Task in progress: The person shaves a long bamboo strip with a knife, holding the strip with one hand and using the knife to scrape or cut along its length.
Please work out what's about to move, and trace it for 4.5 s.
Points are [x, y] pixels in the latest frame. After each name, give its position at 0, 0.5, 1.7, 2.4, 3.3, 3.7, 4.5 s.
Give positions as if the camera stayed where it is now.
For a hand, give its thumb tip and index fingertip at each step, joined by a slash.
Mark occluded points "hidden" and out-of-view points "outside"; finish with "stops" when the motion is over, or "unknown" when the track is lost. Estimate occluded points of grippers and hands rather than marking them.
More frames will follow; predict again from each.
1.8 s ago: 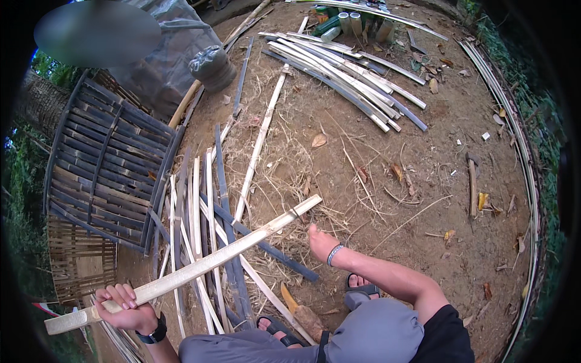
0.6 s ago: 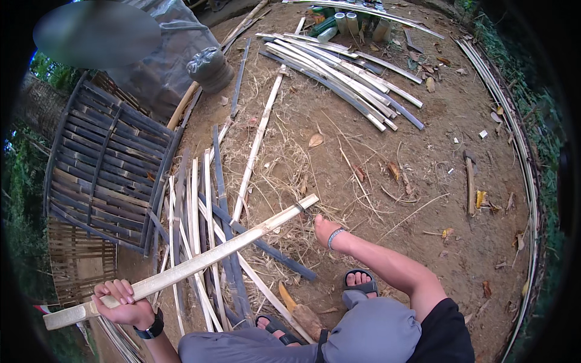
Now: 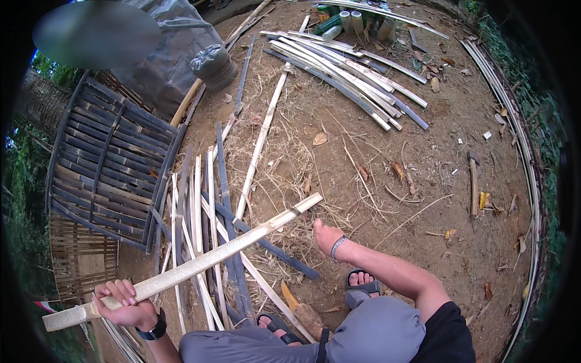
curved knife with yellow handle: [305, 219] [327, 203] [305, 217] [297, 220] [311, 215] [309, 214] [301, 219]
right hand: [320, 233]/[322, 228] [333, 222]/[333, 216] [318, 234]/[320, 229] [313, 240]/[314, 233] [327, 233]/[328, 230] [325, 235]/[325, 230] [318, 235]/[319, 229]

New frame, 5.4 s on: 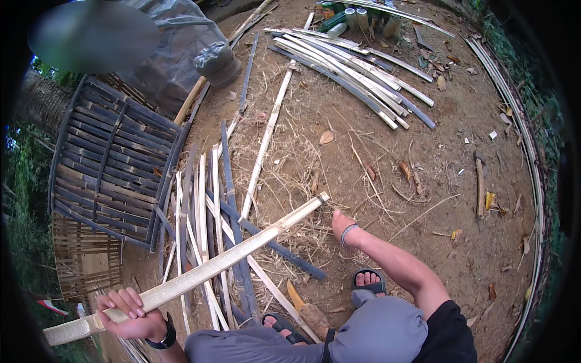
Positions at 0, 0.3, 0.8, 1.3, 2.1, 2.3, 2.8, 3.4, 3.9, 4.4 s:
curved knife with yellow handle: [329, 206] [312, 215] [330, 205] [324, 208] [318, 213] [310, 218] [320, 213] [303, 221] [325, 207] [319, 211]
right hand: [335, 220]/[337, 218] [331, 228]/[332, 224] [336, 230]/[336, 220] [335, 232]/[338, 221] [333, 235]/[335, 228] [327, 237]/[330, 229] [334, 234]/[336, 230] [320, 240]/[323, 233] [333, 225]/[336, 221] [329, 233]/[332, 225]

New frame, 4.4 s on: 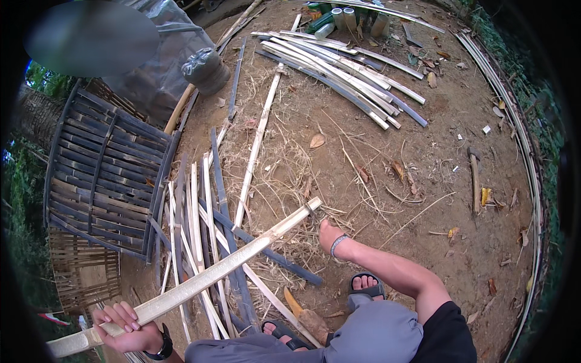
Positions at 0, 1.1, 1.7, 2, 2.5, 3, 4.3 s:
curved knife with yellow handle: [315, 215] [318, 213] [315, 217] [309, 220] [315, 215] [321, 210] [306, 223]

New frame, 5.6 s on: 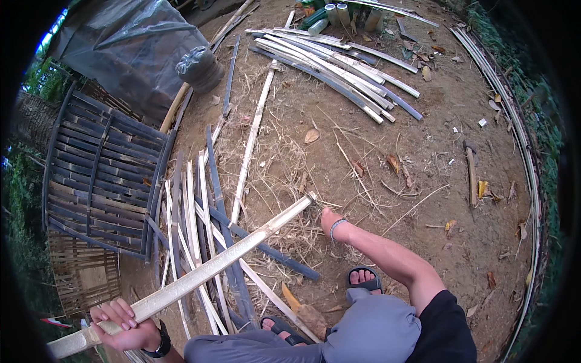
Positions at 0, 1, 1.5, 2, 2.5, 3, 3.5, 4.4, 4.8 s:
pale flat bamboo strip: [201, 274] [198, 269] [192, 275] [187, 281] [88, 248] [89, 246] [177, 226] [193, 200] [193, 200]
curved knife with yellow handle: [317, 204] [316, 199] [302, 185] [312, 172] [257, 89] [318, 48] [418, 114] [355, 91] [347, 91]
left hand: [92, 321]/[106, 319] [90, 309]/[102, 307] [92, 315]/[104, 315] [95, 317]/[107, 315] [27, 265]/[38, 254] [45, 314]/[36, 283] [166, 265]/[180, 255] [214, 308]/[205, 300] [214, 316]/[205, 311]
right hand: [325, 226]/[327, 218] [326, 222]/[330, 213] [309, 207]/[312, 196] [317, 195]/[320, 187] [256, 133]/[266, 125] [298, 63]/[305, 66] [405, 123]/[407, 127] [357, 110]/[360, 103] [354, 109]/[355, 104]

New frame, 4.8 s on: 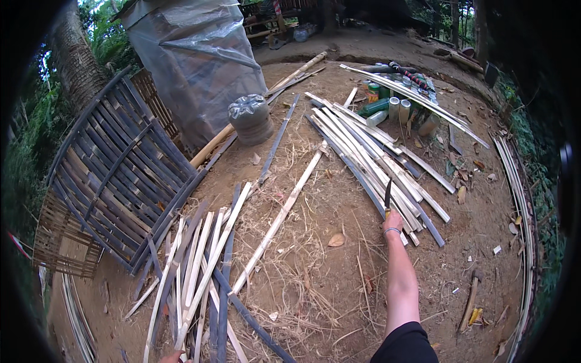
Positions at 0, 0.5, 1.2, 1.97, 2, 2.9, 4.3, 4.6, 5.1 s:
curved knife with yellow handle: [388, 200] [341, 208] outside [178, 312] [183, 302] [188, 358] [231, 347] [239, 354] [235, 356]
pale tapered bamboo strip: [366, 181] [318, 180] [177, 320] [146, 325] [147, 324] outside outside outside outside
left hand: outside/[181, 355] outside/[186, 350] [138, 343]/[140, 325] [98, 343]/[119, 345] [98, 342]/[119, 344] unknown
right hand: [388, 220]/[391, 215] [327, 225]/[331, 223] outside [199, 334]/[201, 326] [202, 329]/[205, 321] outside [256, 361]/[261, 353] outside outside/[272, 360]

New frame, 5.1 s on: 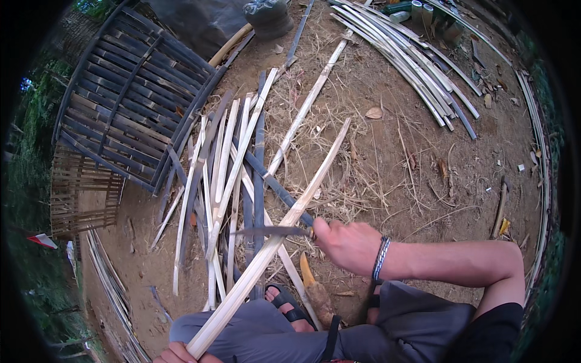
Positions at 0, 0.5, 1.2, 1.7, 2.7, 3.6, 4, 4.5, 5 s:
curved knife with yellow handle: [286, 231] [281, 233] [297, 208] [299, 248] [301, 231] [306, 220] [326, 191] [334, 185] [326, 189]
pale tapered bamboo strip: [276, 238] [279, 234] [274, 226] [283, 250] [293, 239] [289, 234] [290, 234] [289, 231] [289, 229]
right hand: [329, 239]/[332, 230] [324, 239]/[329, 231] [324, 234]/[333, 222] [330, 261]/[340, 248] [344, 239]/[348, 231] [340, 226]/[349, 218] [355, 212]/[358, 206] [351, 203]/[357, 196] [357, 200]/[358, 195]

